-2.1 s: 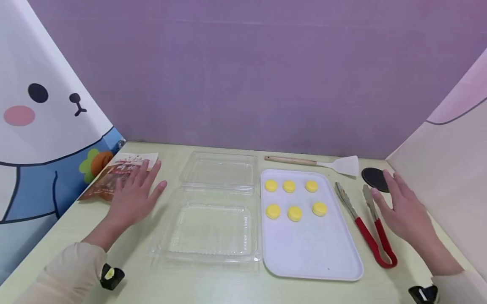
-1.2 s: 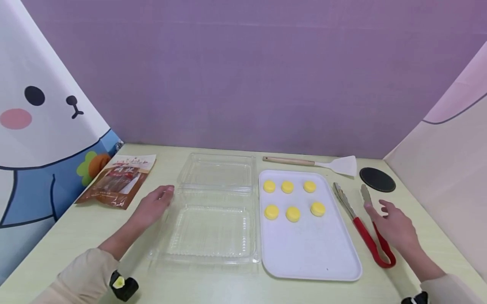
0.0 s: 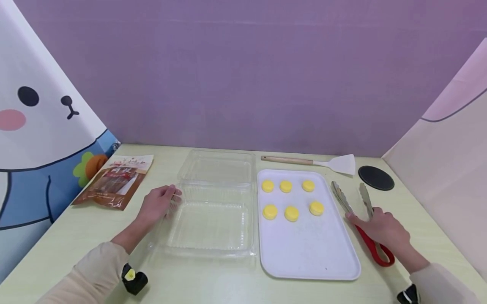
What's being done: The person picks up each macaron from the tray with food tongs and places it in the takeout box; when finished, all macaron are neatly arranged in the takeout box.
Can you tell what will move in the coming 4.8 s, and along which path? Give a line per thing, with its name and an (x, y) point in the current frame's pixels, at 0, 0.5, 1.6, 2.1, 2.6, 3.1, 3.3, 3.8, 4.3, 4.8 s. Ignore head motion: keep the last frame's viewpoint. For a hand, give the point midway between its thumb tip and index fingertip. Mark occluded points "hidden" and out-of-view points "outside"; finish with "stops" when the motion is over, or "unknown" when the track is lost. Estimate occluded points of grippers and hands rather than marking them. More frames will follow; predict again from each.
metal tongs with red handles: (364, 224) (364, 223) (372, 204) (370, 193) (367, 184) (361, 188) (359, 189) (354, 202) (353, 210) (352, 215)
right hand: (363, 217) (362, 220) (372, 209) (373, 207) (374, 198) (365, 194) (363, 196) (357, 206) (353, 216) (353, 219)

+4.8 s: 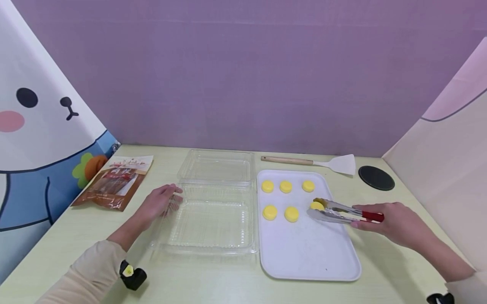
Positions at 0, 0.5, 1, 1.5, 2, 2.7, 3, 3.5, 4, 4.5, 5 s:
metal tongs with red handles: (352, 215) (353, 216) (354, 217) (354, 207) (341, 185) (288, 169) (263, 171) (234, 184) (218, 194) (215, 200) (214, 200)
yellow macaron: (317, 207) (318, 206) (318, 207) (316, 197) (300, 177) (249, 165) (227, 170) (203, 186) (191, 198) (190, 204) (190, 205)
right hand: (353, 219) (355, 221) (355, 222) (357, 212) (343, 189) (290, 175) (264, 177) (235, 189) (221, 198) (218, 204) (217, 203)

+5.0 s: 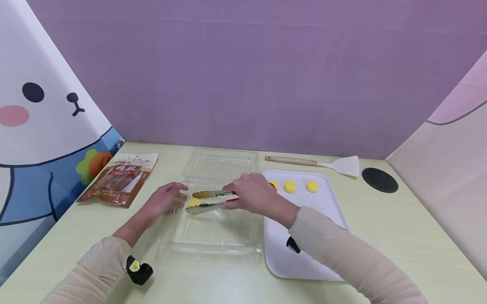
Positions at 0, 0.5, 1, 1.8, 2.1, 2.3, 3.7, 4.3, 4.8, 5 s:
metal tongs with red handles: (218, 199) (228, 191) (251, 183) (297, 185) (314, 191) (320, 194) (334, 220) (334, 220) (336, 217) (341, 208)
yellow macaron: (296, 215) (296, 215) (296, 215) (296, 215) (296, 215) (296, 215) (296, 215) (299, 211) (301, 208) (303, 199)
right hand: (222, 202) (231, 193) (254, 187) (299, 188) (316, 195) (323, 199) (335, 224) (336, 225) (339, 222) (342, 214)

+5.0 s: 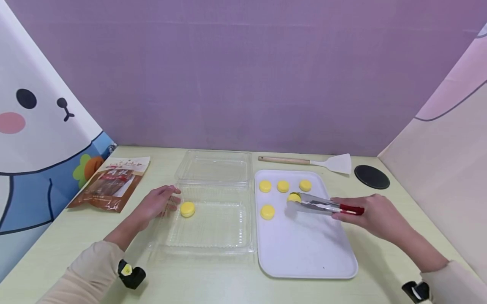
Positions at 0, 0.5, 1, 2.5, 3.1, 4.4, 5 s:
metal tongs with red handles: (332, 206) (328, 187) (298, 180) (234, 198) (233, 199) (281, 185) (302, 199)
yellow macaron: (294, 198) (288, 180) (260, 177) (211, 204) (210, 205) (211, 209) (211, 209)
right hand: (333, 211) (328, 192) (300, 185) (240, 204) (236, 203) (282, 187) (304, 202)

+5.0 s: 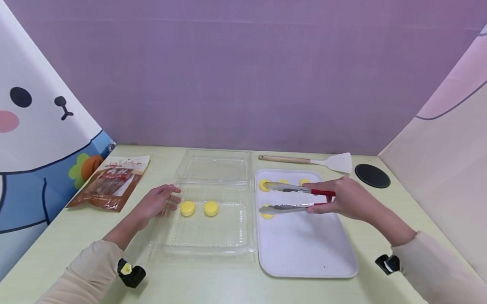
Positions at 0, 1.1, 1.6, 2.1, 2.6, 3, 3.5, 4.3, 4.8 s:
metal tongs with red handles: (303, 198) (300, 213) (301, 214) (305, 211) (309, 191) (299, 182) (273, 186) (253, 196) (251, 196)
yellow macaron: (267, 213) (267, 213) (268, 209) (273, 206) (273, 187) (262, 180) (241, 191) (232, 202) (233, 204)
right hand: (305, 201) (303, 218) (304, 218) (307, 216) (311, 197) (301, 188) (276, 191) (258, 202) (256, 202)

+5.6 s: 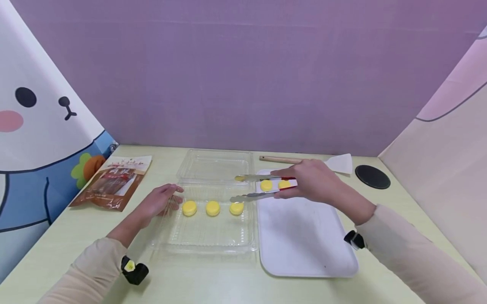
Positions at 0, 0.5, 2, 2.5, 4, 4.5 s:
metal tongs with red handles: (272, 186) (286, 180) (332, 186) (335, 191) (333, 181) (304, 180)
yellow macaron: (306, 184) (306, 184) (306, 184) (308, 183) (301, 174) (271, 178)
right hand: (273, 188) (288, 183) (332, 190) (334, 195) (335, 185) (307, 184)

